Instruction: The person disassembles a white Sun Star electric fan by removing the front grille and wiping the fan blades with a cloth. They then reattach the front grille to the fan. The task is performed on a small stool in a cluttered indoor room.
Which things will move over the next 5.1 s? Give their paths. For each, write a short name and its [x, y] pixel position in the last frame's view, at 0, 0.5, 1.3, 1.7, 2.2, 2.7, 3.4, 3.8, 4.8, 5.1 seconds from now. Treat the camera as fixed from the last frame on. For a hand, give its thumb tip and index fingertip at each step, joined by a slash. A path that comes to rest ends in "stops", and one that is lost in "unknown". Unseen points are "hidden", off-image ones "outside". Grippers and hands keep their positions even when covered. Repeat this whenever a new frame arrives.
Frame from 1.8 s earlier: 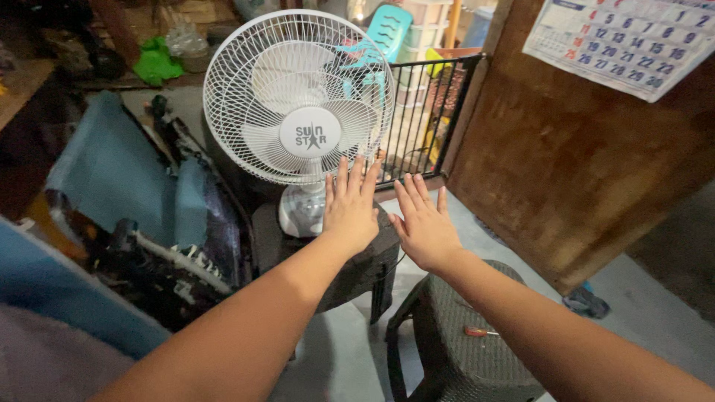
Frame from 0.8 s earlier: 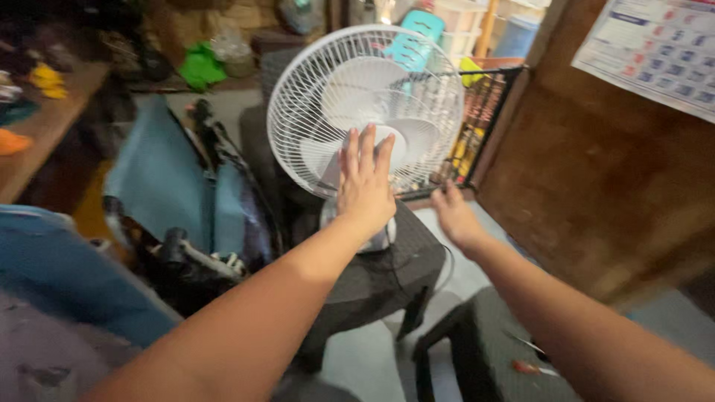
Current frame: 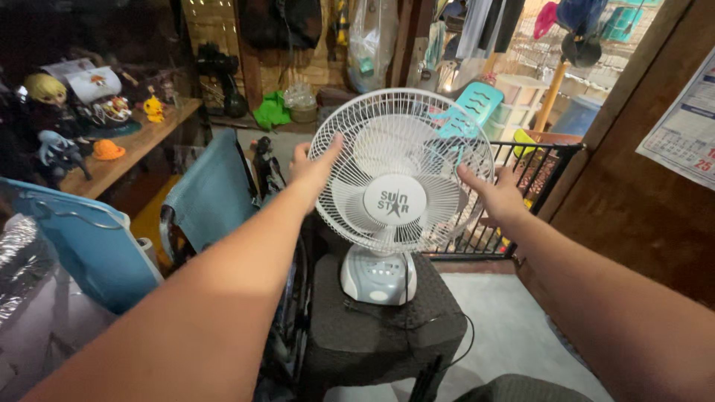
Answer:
white Sun Star electric fan: [395, 195] [391, 179] [391, 173] [389, 179] [381, 170] [375, 170] [367, 194] stops
short white string tie: hidden [448, 226] [448, 226] [448, 226] [448, 226] [427, 253] [438, 228] [435, 228] outside outside
left hand: [341, 140]/[311, 146] [337, 148]/[307, 155] [330, 119]/[319, 137] [325, 125]/[327, 141] [316, 199]/[342, 197] [317, 196]/[353, 199] [431, 233]/[431, 234] [424, 242]/[424, 245] [420, 385]/[423, 395] [361, 332]/[368, 337]
right hand: [463, 170]/[482, 173] [469, 172]/[483, 165] [460, 152]/[491, 157] [452, 152]/[475, 160] [453, 187]/[456, 172] [433, 235]/[423, 237] [442, 233]/[437, 235] [445, 220]/[445, 222] outside [454, 377]/[450, 381]

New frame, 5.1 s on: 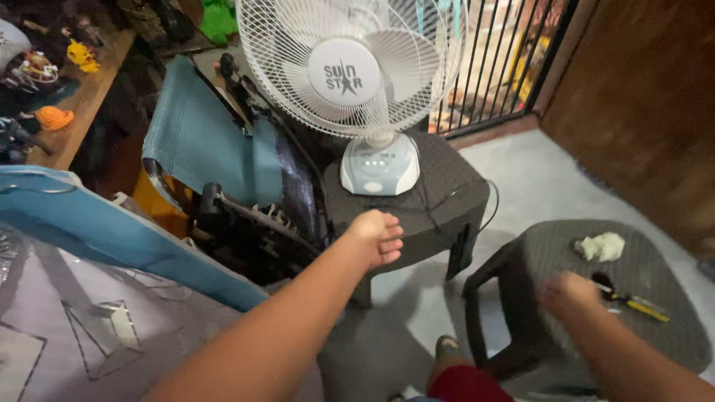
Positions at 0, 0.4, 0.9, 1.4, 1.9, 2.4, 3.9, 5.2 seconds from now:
white Sun Star electric fan: [360, 78] [360, 78] [360, 78] [360, 78] [316, 59] [343, 38] [339, 57] [351, 75]
yellow and black screwdriver: [626, 300] [614, 293] [604, 286] [596, 282] [496, 160] [452, 51] [454, 64] [539, 248]
short white string tie: [610, 316] [597, 308] [579, 296] stops
left hand: [393, 218]/[401, 221] [361, 141]/[362, 151] [429, 164]/[438, 172] [413, 158]/[423, 164] [323, 127]/[346, 116] [314, 111]/[341, 105] [298, 111]/[330, 114] [304, 98]/[337, 109]
right hand: [492, 236]/[488, 241] [424, 158]/[415, 161] [581, 245]/[586, 256] [607, 295]/[606, 285] [488, 170]/[485, 179] [414, 48]/[414, 49] [429, 88]/[437, 106] [549, 275]/[554, 264]

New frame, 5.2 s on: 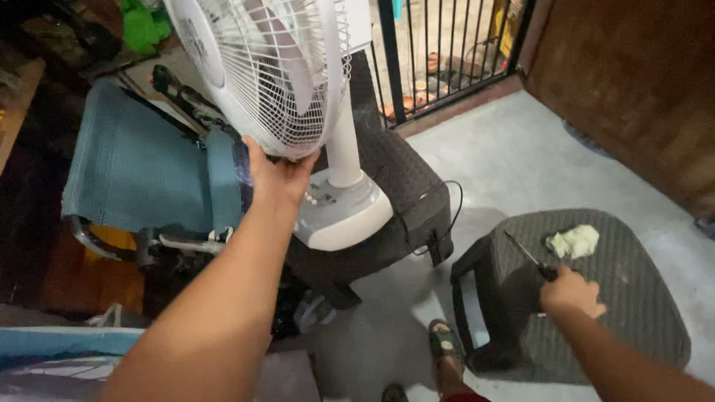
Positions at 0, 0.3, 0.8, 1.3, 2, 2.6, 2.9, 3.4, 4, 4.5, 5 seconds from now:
white Sun Star electric fan: [293, 100] [300, 101] [298, 98] [273, 89] [247, 87] [250, 96] [255, 94] [256, 96] [244, 101] [260, 107] [266, 103]
yellow and black screwdriver: [541, 266] [555, 276] [555, 276] hidden hidden hidden hidden hidden hidden hidden hidden
small red-handled screwdriver: hidden hidden hidden [348, 146] [338, 130] [337, 133] [345, 126] [342, 138] [336, 124] [329, 116] [334, 115]
left hand: [242, 137]/[289, 135] [242, 134]/[280, 117] [245, 145]/[278, 126] [239, 142]/[269, 132] [235, 154]/[291, 142] [241, 158]/[298, 147] [244, 154]/[289, 140] [245, 157]/[290, 142] [241, 158]/[281, 141] [243, 153]/[284, 143] [248, 151]/[283, 140]
right hand: [553, 286]/[558, 270] [541, 324]/[546, 305] [519, 282]/[529, 273] [367, 125]/[358, 142] [330, 138]/[328, 134] [326, 147]/[328, 138] [327, 146]/[330, 135] [333, 137]/[336, 131] [321, 149]/[328, 131] [313, 150]/[313, 134] [321, 148]/[316, 133]

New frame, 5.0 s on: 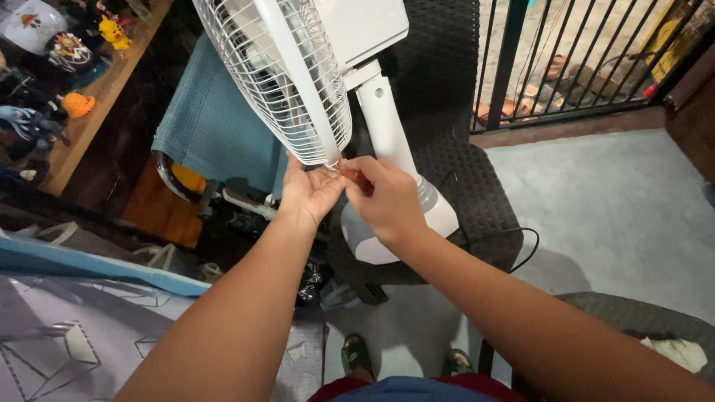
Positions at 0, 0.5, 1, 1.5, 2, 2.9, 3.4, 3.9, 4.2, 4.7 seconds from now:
white Sun Star electric fan: [324, 95] [322, 97] [315, 93] [313, 95] stops
right hand: [347, 181]/[346, 163] [342, 175]/[352, 165] [350, 188]/[352, 176] [357, 191]/[356, 177] [352, 188]/[347, 163] [363, 196]/[353, 182] [366, 174]/[370, 151] [346, 198]/[345, 175] [361, 189]/[369, 151] [355, 190]/[352, 175]

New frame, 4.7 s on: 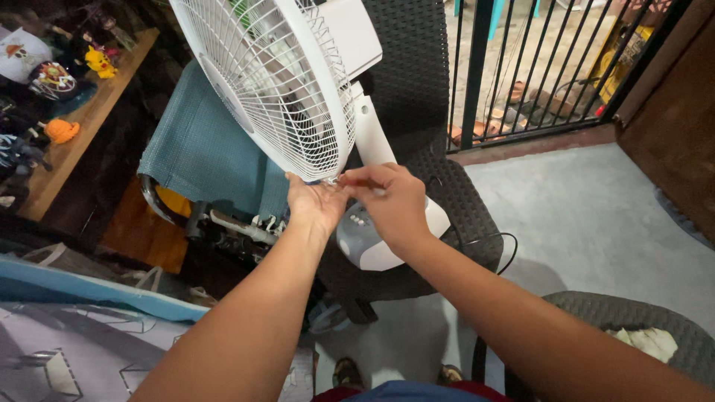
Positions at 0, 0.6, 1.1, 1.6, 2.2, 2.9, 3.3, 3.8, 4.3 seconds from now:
right hand: [353, 189]/[350, 175] [366, 183]/[368, 162] [351, 179]/[357, 164] [369, 177]/[367, 160] [358, 183]/[357, 166] [357, 173]/[364, 161] [351, 186]/[351, 173] [357, 176]/[358, 168] [362, 188]/[360, 173]

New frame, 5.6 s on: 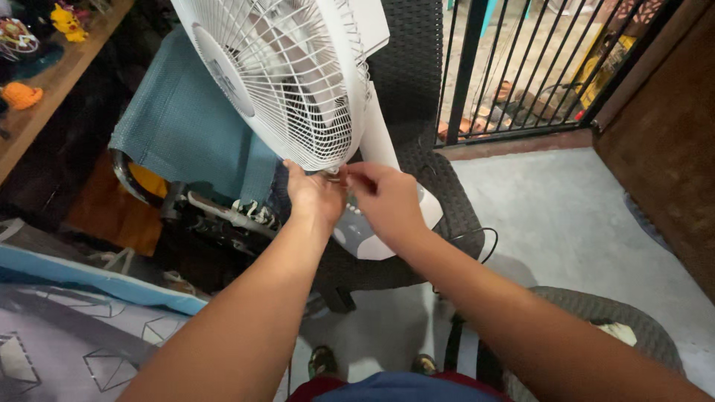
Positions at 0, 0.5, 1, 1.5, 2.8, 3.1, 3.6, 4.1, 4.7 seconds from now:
white Sun Star electric fan: [308, 103] [308, 103] [302, 97] [302, 92] [299, 91] [290, 90] [308, 95] [306, 94] [293, 108]
small red-handled screwdriver: [351, 179] [359, 174] [362, 174] [363, 168] [362, 156] [362, 155] [367, 158] [398, 172] hidden
left hand: [289, 160]/[330, 149] [288, 155]/[324, 134] [274, 160]/[322, 142] [287, 155]/[336, 149] [293, 156]/[335, 146] [291, 159]/[331, 147] [294, 152]/[340, 138] [296, 157]/[345, 144] [252, 157]/[308, 142]
right hand: [354, 182]/[351, 169] [364, 171]/[369, 172] [362, 173]/[368, 172] [366, 169]/[370, 163] [364, 153]/[372, 142] [374, 149]/[384, 130] [378, 151]/[380, 142] [415, 138]/[406, 125] [362, 155]/[376, 156]

